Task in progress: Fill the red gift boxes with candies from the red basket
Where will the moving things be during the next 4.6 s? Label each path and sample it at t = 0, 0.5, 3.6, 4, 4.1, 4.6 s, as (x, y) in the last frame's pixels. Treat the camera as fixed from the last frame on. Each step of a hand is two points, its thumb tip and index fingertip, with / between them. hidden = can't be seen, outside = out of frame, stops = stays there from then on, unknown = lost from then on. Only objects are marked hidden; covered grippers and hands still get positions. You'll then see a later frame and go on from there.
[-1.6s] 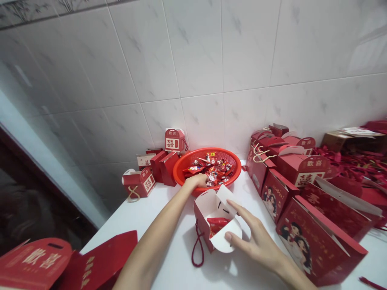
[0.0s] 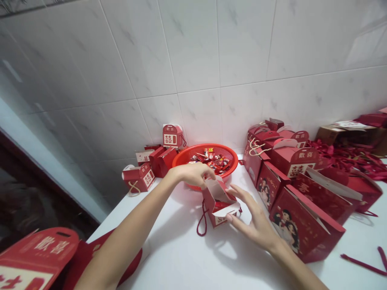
red gift box with dark red cord: (220, 206) (221, 209) (365, 214) stops
red gift box with tan cord: (139, 178) (139, 178) (140, 181) (150, 184) (154, 190) (231, 235)
left hand: (205, 189)/(215, 181) (214, 198)/(217, 193) (150, 169)/(148, 166) (148, 179)/(148, 176) (151, 180)/(152, 178) (220, 218)/(215, 223)
right hand: (229, 214)/(230, 186) (227, 207)/(227, 189) (262, 221)/(256, 219) (244, 220)/(240, 225) (244, 219)/(240, 223) (246, 213)/(243, 192)

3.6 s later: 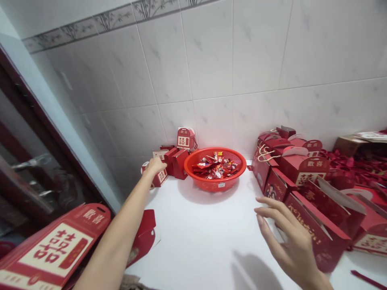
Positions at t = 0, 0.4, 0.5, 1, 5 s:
red gift box with tan cord: (157, 175) (164, 179) (169, 183) (234, 227) (236, 226)
left hand: (165, 166)/(163, 163) (163, 174)/(163, 172) (166, 175)/(166, 173) (225, 212)/(220, 215) (207, 179)/(210, 168)
right hand: (263, 218)/(257, 216) (248, 218)/(243, 222) (247, 217)/(243, 221) (250, 212)/(248, 193) unknown

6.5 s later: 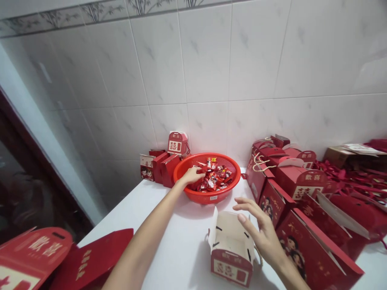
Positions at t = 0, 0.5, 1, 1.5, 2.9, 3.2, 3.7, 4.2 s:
red snack packet with colorful cartoon: hidden (249, 199) (249, 204) (249, 206) (248, 203) (252, 202) (256, 201) (255, 201)
small red packet with white round logo: hidden hidden hidden hidden (227, 178) (243, 202) (247, 205) (245, 204)
left hand: (204, 177)/(204, 175) (238, 196)/(258, 193) (205, 185)/(214, 180) (201, 203)/(210, 192) (226, 182)/(231, 177) (237, 198)/(249, 199) (206, 188)/(212, 187) unknown
right hand: (238, 214)/(232, 211) (267, 197)/(245, 196) (255, 206)/(252, 194) (252, 208)/(253, 194) (252, 202)/(252, 193) (250, 203)/(249, 193) (248, 204)/(253, 192) (247, 206)/(252, 193)

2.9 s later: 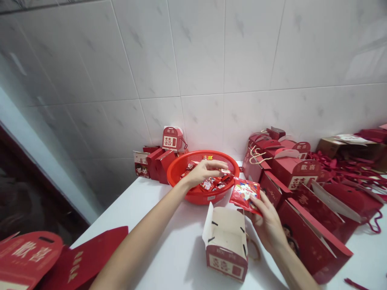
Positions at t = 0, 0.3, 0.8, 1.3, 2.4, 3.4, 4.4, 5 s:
red snack packet with colorful cartoon: (246, 195) (250, 194) (254, 193) (253, 193) (254, 194) (255, 190) (231, 181) (246, 185)
small red packet with white round logo: (225, 172) (241, 194) (245, 197) (243, 197) (242, 198) (243, 193) (225, 193) (234, 207)
small red and yellow wrapped candy: hidden hidden hidden hidden (205, 172) (208, 169) (206, 168) (224, 214)
left hand: (224, 176)/(228, 171) (235, 191)/(247, 191) (203, 183)/(210, 182) unknown
right hand: (250, 194)/(250, 186) (248, 195)/(247, 185) (247, 197)/(250, 184) (245, 198)/(249, 185) (244, 198)/(248, 185) (246, 193)/(253, 180) (229, 191)/(227, 173) (240, 190)/(244, 176)

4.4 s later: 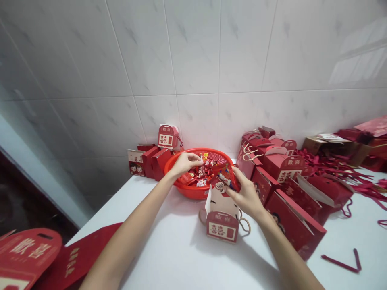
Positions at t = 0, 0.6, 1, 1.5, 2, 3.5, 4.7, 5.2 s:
red gift box with tan cord: (223, 217) (223, 217) (224, 217) (224, 219) (223, 219) (215, 216) outside (367, 215)
red snack packet with colorful cartoon: (226, 176) (240, 178) (230, 180) (227, 202) (225, 209) hidden hidden hidden
small red packet with white round logo: (221, 187) (229, 198) (229, 198) hidden hidden hidden hidden hidden
small red and yellow wrapped candy: (203, 164) (220, 205) hidden hidden hidden hidden hidden hidden
left hand: (206, 163)/(202, 164) (226, 189)/(227, 187) (211, 194)/(211, 192) (203, 201)/(211, 197) (205, 201)/(212, 197) (209, 192)/(215, 188) (209, 176)/(206, 177) (189, 180)/(191, 179)
right hand: (225, 185)/(223, 168) (235, 183)/(238, 170) (233, 186)/(230, 171) (233, 200)/(221, 189) (235, 191)/(229, 193) (216, 214)/(213, 205) outside unknown

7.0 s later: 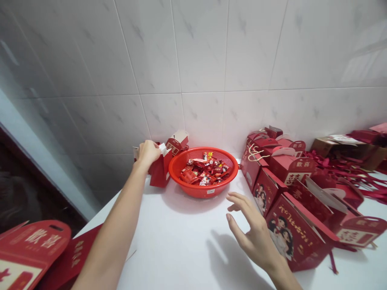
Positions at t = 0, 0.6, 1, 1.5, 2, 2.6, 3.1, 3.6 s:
plain red gift box with window: (179, 178) (226, 215) (230, 199) (228, 207) (220, 203) stops
red snack packet with gold lettering: hidden hidden hidden hidden (197, 172) (243, 165) (261, 206) (254, 205)
right hand: (232, 214)/(227, 199) (251, 207)/(255, 184) (246, 202)/(244, 192) (239, 206)/(241, 200) (229, 208)/(233, 184) (261, 194)/(261, 178) (271, 192)/(268, 192) (266, 193)/(264, 197)

